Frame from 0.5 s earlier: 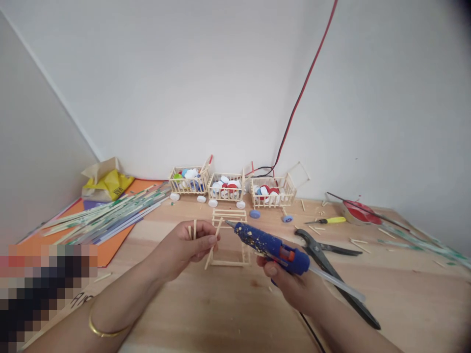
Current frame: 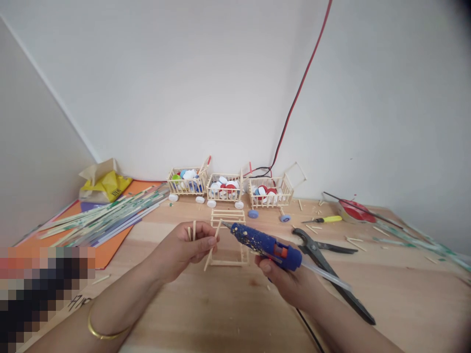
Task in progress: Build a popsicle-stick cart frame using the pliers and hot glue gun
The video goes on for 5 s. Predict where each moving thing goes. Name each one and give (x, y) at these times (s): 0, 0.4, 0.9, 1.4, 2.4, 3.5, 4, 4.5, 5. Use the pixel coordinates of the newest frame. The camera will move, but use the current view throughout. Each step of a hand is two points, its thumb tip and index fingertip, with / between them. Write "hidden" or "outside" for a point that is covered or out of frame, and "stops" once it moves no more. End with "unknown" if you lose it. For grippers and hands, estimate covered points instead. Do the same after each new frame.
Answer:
blue hot glue gun: (266, 247) (264, 245) (254, 264) (249, 266) hidden hidden hidden hidden hidden
thin wooden stick: (213, 245) (213, 245) (204, 227) (204, 227) (216, 239) (225, 235) stops
thin wooden stick: (194, 230) (194, 230) (185, 225) (183, 224) (195, 234) (188, 223) (191, 225) stops
thin wooden stick: (191, 233) (191, 233) (180, 225) (180, 224) hidden hidden hidden hidden hidden
left hand: (218, 240)/(215, 242) (218, 240)/(215, 242) (207, 221)/(203, 229) (206, 221)/(203, 228) (220, 245)/(211, 237) (208, 230)/(204, 231) (212, 235)/(207, 236) stops
right hand: (257, 262)/(261, 266) (257, 257)/(261, 262) (248, 285)/(256, 285) (244, 284)/(255, 285) (237, 237)/(227, 230) (239, 235)/(235, 236) (239, 236)/(236, 237) (239, 235)/(236, 236) (243, 236)/(239, 232)

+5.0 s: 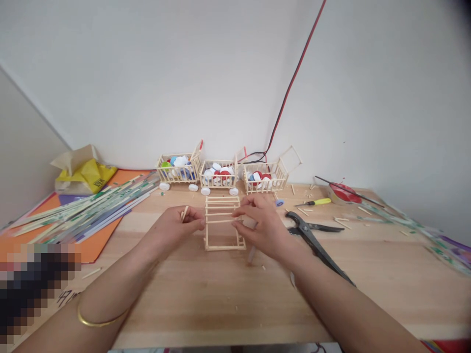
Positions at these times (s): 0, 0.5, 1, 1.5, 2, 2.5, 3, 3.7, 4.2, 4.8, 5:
blue hot glue gun: hidden (259, 230) (259, 230) (259, 230) (259, 230) (259, 230) (259, 230) (259, 230) (266, 230) (279, 230) (276, 235)
thin wooden stick: (185, 214) (185, 213) (186, 213) (185, 213) (184, 212) (184, 211) (179, 211) (267, 289) (217, 222) (219, 232) (222, 235)
thin wooden stick: hidden hidden hidden hidden hidden hidden (175, 207) (240, 279) (190, 221) (191, 229) (194, 231)
left hand: (207, 223)/(203, 225) (208, 221)/(204, 224) (208, 222)/(205, 224) (207, 220)/(204, 225) (206, 218)/(201, 223) (207, 212)/(203, 218) (198, 204)/(200, 202) (276, 285)/(283, 299) (218, 212)/(216, 214) (226, 225)/(224, 228) (228, 228)/(228, 230)
right hand: (238, 222)/(235, 218) (248, 218)/(247, 220) (247, 217)/(247, 221) (248, 216)/(248, 221) (250, 216)/(248, 219) (249, 215)/(246, 218) (253, 209)/(249, 211) (277, 260)/(278, 264) (277, 245)/(276, 237) (264, 247)/(262, 249) (266, 254)/(267, 250)

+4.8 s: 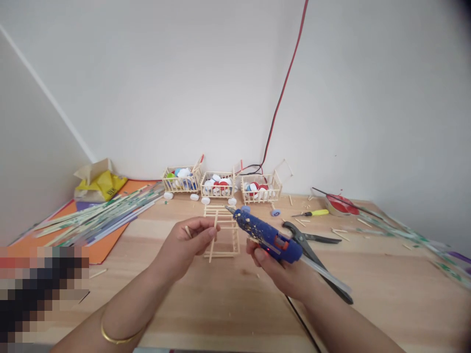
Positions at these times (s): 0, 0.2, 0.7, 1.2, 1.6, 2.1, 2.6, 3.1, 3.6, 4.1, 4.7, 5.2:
blue hot glue gun: (267, 235) (264, 240) (264, 241) (263, 240) (263, 241) (263, 237) (253, 258) (252, 258) (251, 259) (267, 229) (257, 238) (257, 238)
thin wooden stick: (213, 236) (216, 239) (215, 240) (216, 241) (216, 242) (210, 231) (203, 223) (203, 224) (203, 223) (202, 224) (219, 238) (222, 243)
thin wooden stick: (188, 232) (191, 234) (191, 234) (191, 234) (192, 235) (184, 228) (177, 223) (176, 223) (176, 222) (176, 222) (195, 239) (187, 229)
left hand: (219, 229)/(219, 233) (221, 232)/(222, 235) (220, 233)/(221, 235) (220, 233)/(221, 236) (221, 234)/(221, 236) (213, 224)/(212, 228) (205, 216)/(205, 219) (205, 217)/(205, 219) (204, 216)/(204, 219) (204, 217)/(208, 217) (220, 240)/(214, 226) (223, 246)/(224, 238)
right hand: (252, 250)/(251, 252) (252, 255)/(255, 253) (253, 254)/(260, 260) (252, 251)/(262, 259) (253, 251)/(263, 261) (254, 248)/(259, 254) (246, 274)/(259, 275) (244, 273)/(254, 275) (244, 276)/(254, 277) (263, 238)/(272, 232) (252, 237)/(243, 226) (229, 242)/(231, 247)

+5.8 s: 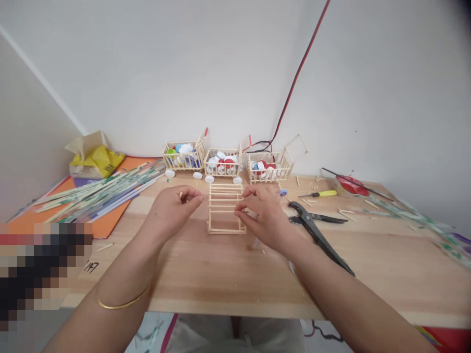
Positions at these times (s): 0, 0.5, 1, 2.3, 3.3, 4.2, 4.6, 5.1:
thin wooden stick: (181, 196) (188, 202) (192, 205) (191, 206) (184, 195) (210, 195) (232, 213) (226, 221)
left hand: (204, 198)/(202, 204) (207, 208)/(201, 217) (209, 212)/(205, 220) (208, 214)/(206, 220) (204, 197)/(204, 200) (214, 213)/(228, 184) (225, 219)/(231, 209) (202, 221)/(203, 227)
right hand: (240, 210)/(238, 212) (239, 212)/(237, 214) (238, 212)/(237, 215) (254, 213)/(252, 218) (257, 201)/(251, 202) (239, 228)/(242, 218) (249, 217)/(243, 219) (248, 220)/(249, 226)

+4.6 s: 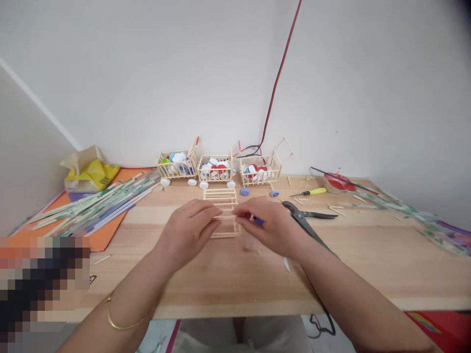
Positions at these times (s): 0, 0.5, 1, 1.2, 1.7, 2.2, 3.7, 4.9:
blue hot glue gun: (258, 222) (258, 222) (258, 222) (258, 222) (258, 222) hidden (262, 220) (256, 232)
thin wooden stick: (224, 217) (220, 225) (222, 225) (222, 225) (222, 225) (233, 235) (212, 220) (197, 205)
left hand: (218, 222)/(223, 213) (197, 227)/(199, 233) (199, 228)/(201, 236) (199, 227)/(201, 236) (200, 227)/(200, 236) (227, 241)/(228, 244) (216, 214)/(217, 216) (197, 195)/(199, 196)
right hand: (240, 220)/(235, 222) (241, 223)/(242, 228) (247, 224)/(244, 228) (247, 223)/(245, 227) (246, 224)/(246, 228) (246, 237)/(245, 238) (254, 233)/(256, 234) (250, 248)/(262, 248)

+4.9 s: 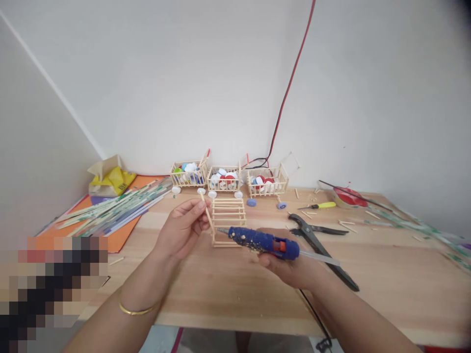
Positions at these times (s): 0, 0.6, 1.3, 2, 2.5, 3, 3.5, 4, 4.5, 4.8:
blue hot glue gun: (263, 242) (258, 244) (267, 232) (262, 234) (257, 236) stops
thin wooden stick: (208, 213) (206, 213) (213, 221) (227, 224) (226, 232) stops
left hand: (208, 204)/(210, 205) (206, 205)/(208, 204) (216, 214)/(216, 209) (227, 230)/(228, 215) (209, 213)/(208, 215) (212, 231)/(208, 237) stops
right hand: (257, 257)/(269, 259) (249, 259)/(261, 260) (273, 238)/(279, 228) (233, 226)/(233, 229) (245, 229)/(241, 231) (244, 231)/(241, 233) (244, 232)/(241, 234) stops

